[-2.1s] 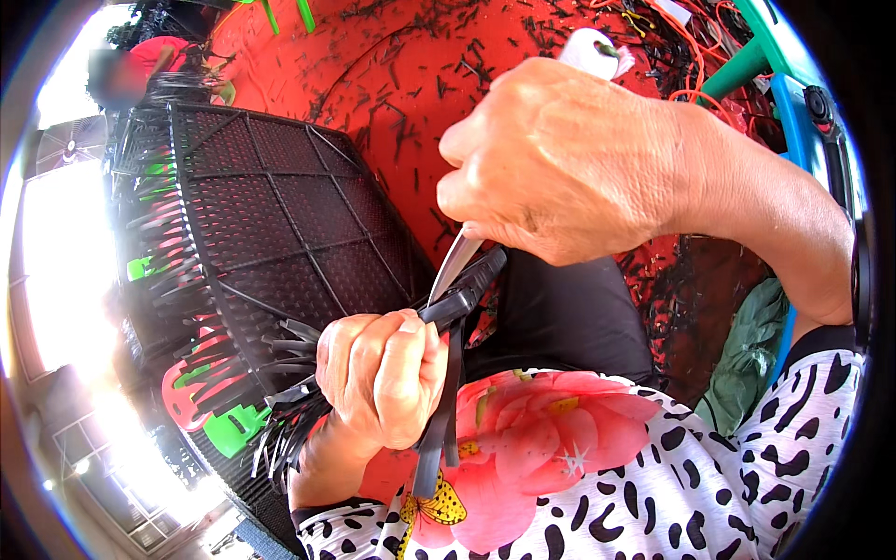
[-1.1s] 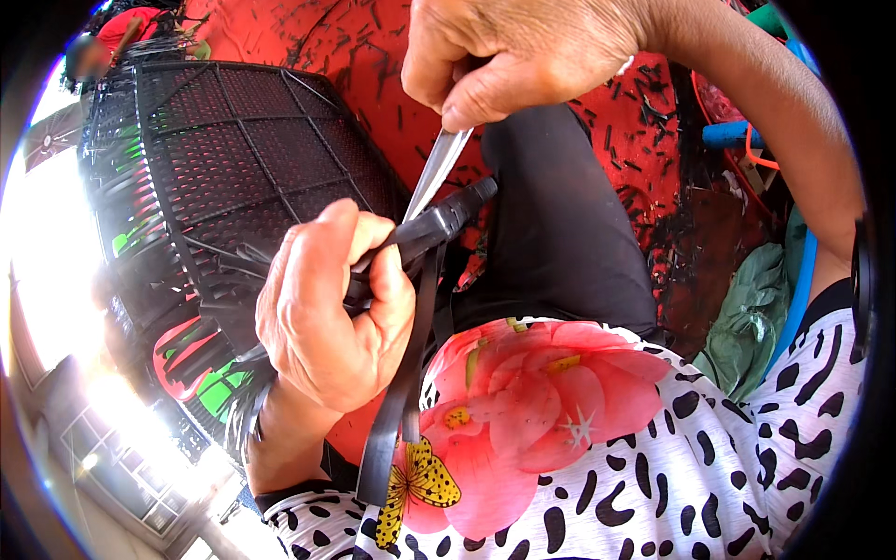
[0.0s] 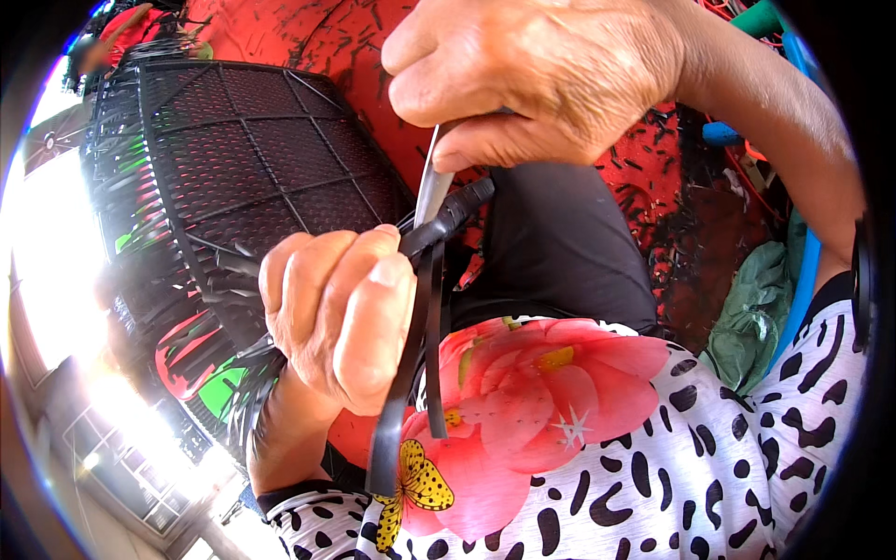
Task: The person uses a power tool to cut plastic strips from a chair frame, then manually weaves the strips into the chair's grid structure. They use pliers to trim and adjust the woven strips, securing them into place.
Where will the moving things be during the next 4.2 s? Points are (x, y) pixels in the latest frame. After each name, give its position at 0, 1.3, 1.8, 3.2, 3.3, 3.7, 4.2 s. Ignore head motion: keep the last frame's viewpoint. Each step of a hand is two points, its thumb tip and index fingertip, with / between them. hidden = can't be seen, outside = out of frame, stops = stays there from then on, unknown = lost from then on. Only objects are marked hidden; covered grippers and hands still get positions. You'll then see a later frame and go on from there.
black woven chair frame: (252, 196) (229, 255) (209, 244) (200, 259) (198, 265) (195, 284) (195, 282)
flat metal weaving tool: (442, 154) (452, 249) (456, 255) (486, 260) (483, 258) (511, 309) (536, 321)
left hand: (404, 256)/(401, 236) (399, 302)/(404, 306) (414, 293)/(403, 323) (424, 298)/(417, 311) (424, 301)/(417, 315) (385, 279)/(364, 273) (409, 258)/(407, 240)
right hand: (467, 162)/(475, 106) (509, 220)/(535, 186) (538, 261)/(531, 225) (532, 298)/(526, 252) (522, 291)/(510, 247) (500, 312)/(492, 272) (526, 330)/(502, 289)

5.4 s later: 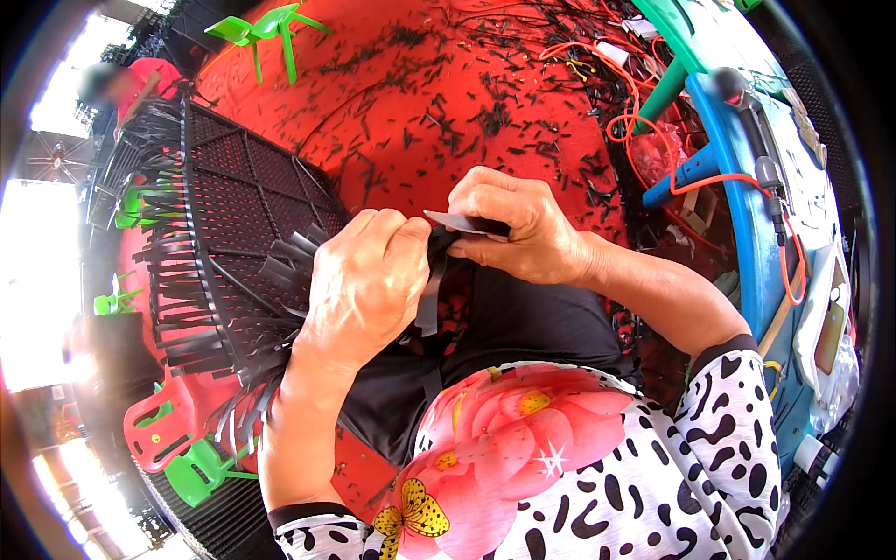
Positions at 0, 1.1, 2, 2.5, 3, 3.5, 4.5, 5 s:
black woven chair frame: (266, 245) (268, 259) (255, 265) (255, 264) (249, 260) (232, 284) (255, 245) (248, 260)
flat metal weaving tool: (483, 227) (506, 233) (497, 237) (493, 259) (489, 179) (467, 187) (468, 267) (464, 315)
left hand: (416, 257)/(423, 237) (413, 247)/(413, 241) (416, 238)/(417, 238) (416, 246)/(413, 243) (412, 246)/(404, 248) (430, 244)/(417, 247) (405, 347)/(392, 322) (406, 380)/(394, 357)
right hand: (460, 251)/(462, 223) (468, 262)/(461, 236) (473, 254)/(474, 274) (459, 239)/(457, 269) (438, 200)/(467, 222) (430, 212)/(443, 212) (423, 312)/(430, 307) (432, 360)/(429, 345)

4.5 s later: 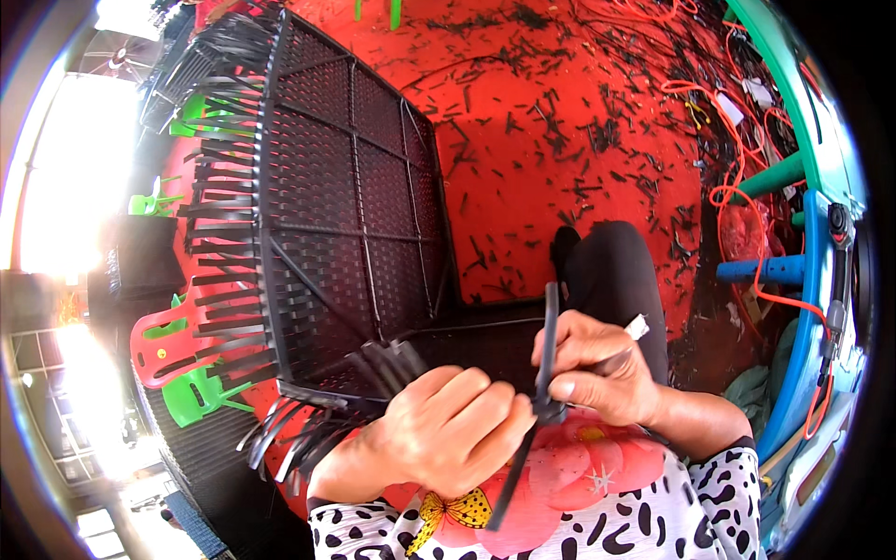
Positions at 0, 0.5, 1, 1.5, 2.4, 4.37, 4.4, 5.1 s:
black woven chair frame: (357, 252) (337, 258) (294, 281) (248, 294) (340, 283) (384, 259) (384, 257) (355, 258)
flat metal weaving tool: (605, 361) (583, 406) (593, 422) (441, 408) (497, 295) (513, 256) (511, 255) (563, 181)
left hand: (513, 419)/(518, 403) (505, 452)/(507, 436) (493, 452)/(502, 426) (388, 425)/(352, 402) (275, 371)/(279, 368) (311, 368)/(315, 360) (311, 368)/(315, 360) (304, 316)/(308, 310)
right hand: (547, 394)/(550, 385) (535, 437)/(537, 423) (544, 402)/(541, 405) (400, 394)/(396, 394) (501, 309)/(489, 275) (513, 262)/(506, 214) (515, 264)/(503, 217) (556, 205)/(564, 180)

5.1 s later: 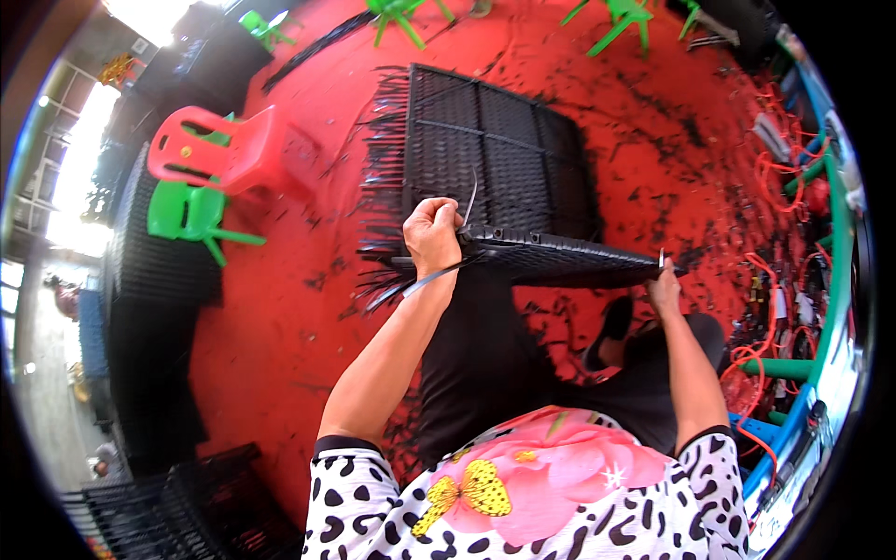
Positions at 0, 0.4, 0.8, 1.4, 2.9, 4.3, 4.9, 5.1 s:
black woven chair frame: (493, 196) (530, 173) (537, 180) (481, 186) (613, 224) (629, 218) (671, 219) (674, 225)
flat metal weaving tool: (661, 262) (649, 253) (627, 239) (594, 263) (719, 333) (745, 335) (749, 280) (753, 283)
left hand: (443, 206)/(451, 204) (516, 174)/(526, 176) (522, 213)/(519, 230) (460, 228)/(461, 219) (656, 328)/(680, 300) (672, 346)/(691, 309) (686, 336)/(697, 307) (684, 337)/(691, 311)
right hand: (646, 274)/(660, 261) (634, 252)/(649, 213) (614, 253)/(621, 235) (572, 274)/(583, 247) (715, 302)/(695, 301) (729, 304)/(727, 276) (734, 275)/(746, 251) (735, 281)/(742, 256)

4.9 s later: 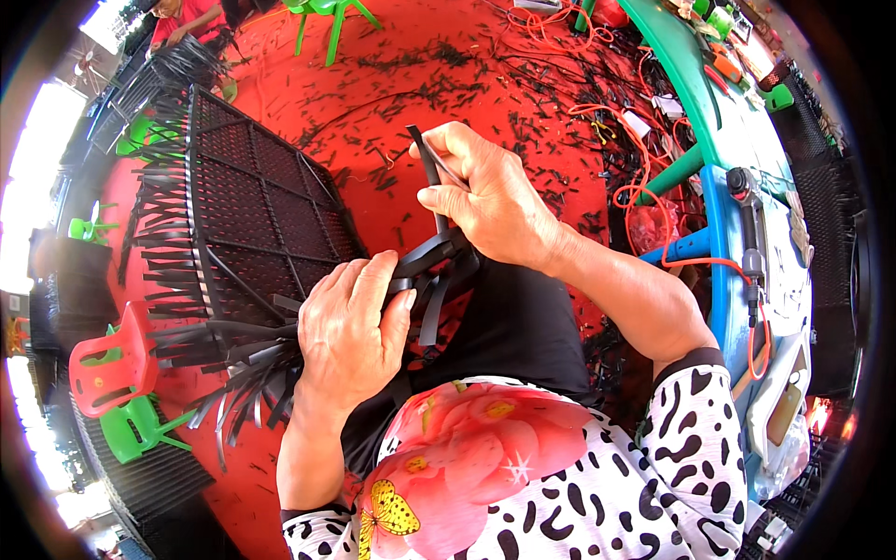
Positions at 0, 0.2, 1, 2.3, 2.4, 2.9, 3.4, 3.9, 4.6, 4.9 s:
black woven chair frame: (280, 231) (284, 234) (298, 224) (321, 257) (324, 267) (321, 280) (325, 274) (323, 267) (315, 253) (310, 245)
flat metal weaving tool: (451, 174) (456, 172) (511, 245) (530, 253) (513, 276) (531, 249) (517, 262) (539, 220) (477, 195) (506, 212)
left hand: (403, 292)/(391, 259) (397, 297)/(389, 267) (420, 260)/(425, 227) (398, 250)/(390, 211) (404, 249)/(390, 200) (354, 304)/(361, 218) (521, 403)/(536, 394) (509, 387)/(520, 374) (425, 276)/(420, 242) (411, 268)/(414, 238)
right hand: (422, 189)/(422, 154) (419, 197)/(419, 164) (458, 265)/(454, 247) (475, 263)/(469, 247) (464, 278)/(458, 260) (479, 264)/(471, 249) (460, 272)/(465, 251) (468, 252)/(477, 245) (430, 220)/(442, 236) (458, 243)/(442, 229)

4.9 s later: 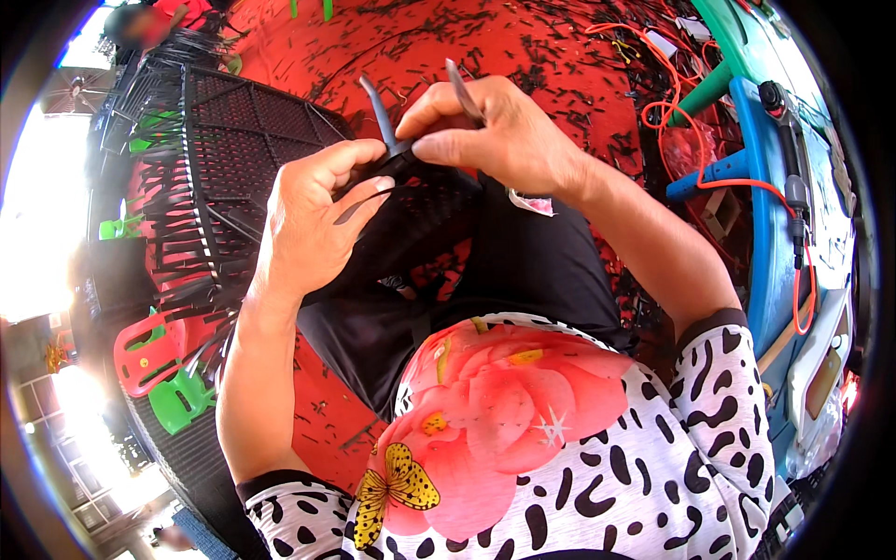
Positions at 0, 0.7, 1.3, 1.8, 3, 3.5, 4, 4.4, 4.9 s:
black woven chair frame: (266, 182) (265, 160) (268, 154) (276, 152) (281, 141) (262, 149) (282, 143) stops
flat metal weaving tool: (473, 112) (471, 121) (464, 121) (502, 167) (531, 160) (445, 101) (458, 95) (459, 98) (480, 168)
left hand: (376, 187)/(378, 156) (398, 154)/(395, 121) (402, 154)/(401, 119) (421, 151)/(404, 101) (393, 137)/(394, 99) (384, 137)/(367, 94) (407, 187)/(406, 159) (410, 185)/(407, 160) (419, 181)/(416, 159)
right hand: (417, 151)/(403, 142) (409, 143)/(416, 155) (433, 175)/(434, 146) (458, 178)/(455, 152) (444, 189)/(447, 145) (398, 137)/(419, 148) (408, 123)/(422, 138) (402, 125)/(415, 143) (447, 167)/(436, 108)

